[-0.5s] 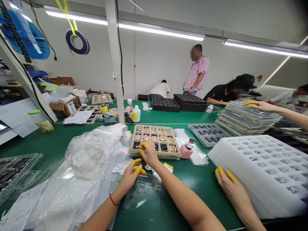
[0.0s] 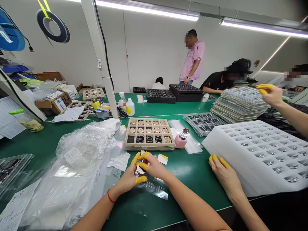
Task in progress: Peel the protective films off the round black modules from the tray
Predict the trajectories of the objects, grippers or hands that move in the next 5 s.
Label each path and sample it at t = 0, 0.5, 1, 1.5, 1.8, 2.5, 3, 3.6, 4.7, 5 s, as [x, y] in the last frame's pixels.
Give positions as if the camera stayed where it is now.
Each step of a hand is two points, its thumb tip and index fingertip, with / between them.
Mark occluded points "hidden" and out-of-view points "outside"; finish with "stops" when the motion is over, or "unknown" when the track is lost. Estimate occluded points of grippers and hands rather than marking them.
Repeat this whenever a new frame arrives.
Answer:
round black module: [141, 168] [136, 166] [135, 166] [138, 164] [137, 166] [129, 154] [129, 155] [137, 162] [138, 165] [138, 165]
small white wiping cloth: [140, 156] [140, 156] [131, 164] [131, 160] [132, 160] [134, 155] stops
left hand: [146, 176]/[143, 154] [142, 171]/[142, 158] [142, 171]/[141, 162] [143, 171]/[142, 160] [143, 171]/[142, 160] [135, 159]/[130, 149] [133, 161]/[130, 150] [142, 167]/[139, 156] [144, 171]/[143, 158] [144, 172]/[143, 159]
right hand: [178, 164]/[174, 163] [149, 156]/[148, 157] [136, 168]/[134, 170] [139, 161]/[137, 163] [138, 162]/[135, 163] [148, 156]/[146, 149] [149, 156]/[148, 150] [147, 154]/[148, 156] [142, 161]/[142, 163] [143, 161]/[142, 163]

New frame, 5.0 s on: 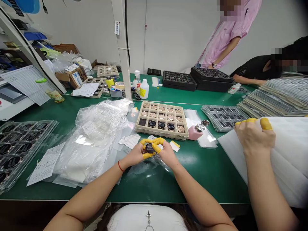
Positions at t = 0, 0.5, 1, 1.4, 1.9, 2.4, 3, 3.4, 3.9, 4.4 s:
right hand: [154, 145]/[153, 147] [154, 145]/[153, 146] [161, 142]/[160, 139] [174, 146]/[175, 147] [154, 145]/[151, 144] [156, 151]/[148, 151] [160, 151]/[154, 149] [155, 153]/[150, 148] [157, 148]/[151, 145] [166, 143]/[164, 136]

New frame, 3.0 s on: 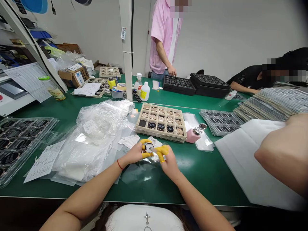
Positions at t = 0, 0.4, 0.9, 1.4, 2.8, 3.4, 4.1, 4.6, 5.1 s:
round black module: [149, 148] [149, 148] [148, 149] [149, 147] [142, 123] stops
round black module: [144, 115] [144, 115] [144, 115] [144, 115] [144, 114] [150, 149] [150, 149] [148, 149] [148, 146]
left hand: [153, 155]/[152, 144] [153, 154]/[154, 144] [153, 155]/[153, 144] [154, 155]/[152, 143] [148, 145]/[148, 139] [154, 157]/[154, 139] [153, 157]/[157, 143] [152, 157]/[153, 145] [152, 153]/[151, 143]
right hand: [159, 152]/[154, 149] [155, 153]/[150, 148] [157, 149]/[151, 145] [165, 144]/[164, 138] [147, 117]/[146, 116] [152, 150]/[150, 146] [153, 149]/[152, 145] [165, 150]/[162, 150] [155, 147]/[153, 148]

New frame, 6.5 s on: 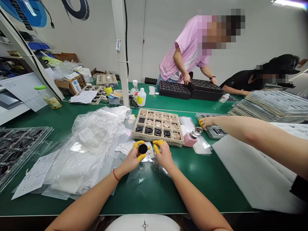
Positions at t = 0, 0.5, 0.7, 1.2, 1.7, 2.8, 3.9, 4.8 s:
round black module: [142, 149] [140, 146] [139, 146] [147, 155] [147, 155] [146, 154] [144, 152] [143, 117]
left hand: [148, 154]/[145, 144] [146, 151]/[142, 142] [145, 148]/[142, 143] [151, 162]/[151, 150] [151, 164]/[151, 149] [151, 161]/[149, 150] [149, 160]/[147, 148] [147, 156]/[147, 148]
right hand: [155, 146]/[152, 143] [149, 154]/[146, 155] [147, 156]/[146, 158] [149, 151]/[149, 153] [150, 151]/[150, 153] [164, 150]/[162, 149] [152, 159]/[145, 158] [145, 116]/[144, 115]

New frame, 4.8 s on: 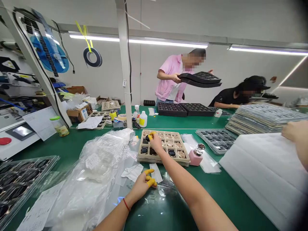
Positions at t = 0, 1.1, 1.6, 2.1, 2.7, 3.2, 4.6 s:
round black module: hidden [154, 141] [154, 141] [156, 175] [155, 176] [153, 175] [148, 167]
left hand: [156, 179]/[154, 171] [158, 183]/[158, 174] [157, 179]/[155, 170] [161, 183]/[158, 166] [160, 185]/[158, 170] [158, 184]/[156, 172] [153, 173]/[148, 162]
right hand: [150, 137]/[148, 136] [153, 138]/[155, 138] [156, 144]/[154, 144] [158, 174]/[155, 170] [165, 182]/[167, 180] [159, 172]/[158, 173] [163, 172]/[160, 168]

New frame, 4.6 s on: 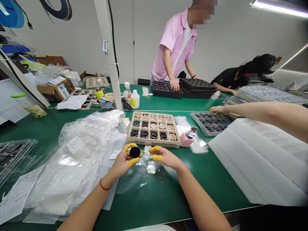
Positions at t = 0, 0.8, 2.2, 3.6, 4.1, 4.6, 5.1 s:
round black module: [135, 152] [137, 156] [142, 161] [142, 163] [141, 160] [143, 162] [144, 124]
left hand: [140, 158]/[136, 147] [141, 161]/[139, 150] [147, 168]/[146, 155] [148, 172]/[148, 158] [145, 168]/[145, 155] [146, 170]/[147, 155] [143, 164]/[143, 153]
right hand: [152, 156]/[149, 151] [153, 154]/[153, 155] [147, 157]/[146, 159] [151, 164]/[142, 163] [149, 167]/[143, 164] [149, 159]/[147, 151] [147, 121]/[145, 120]

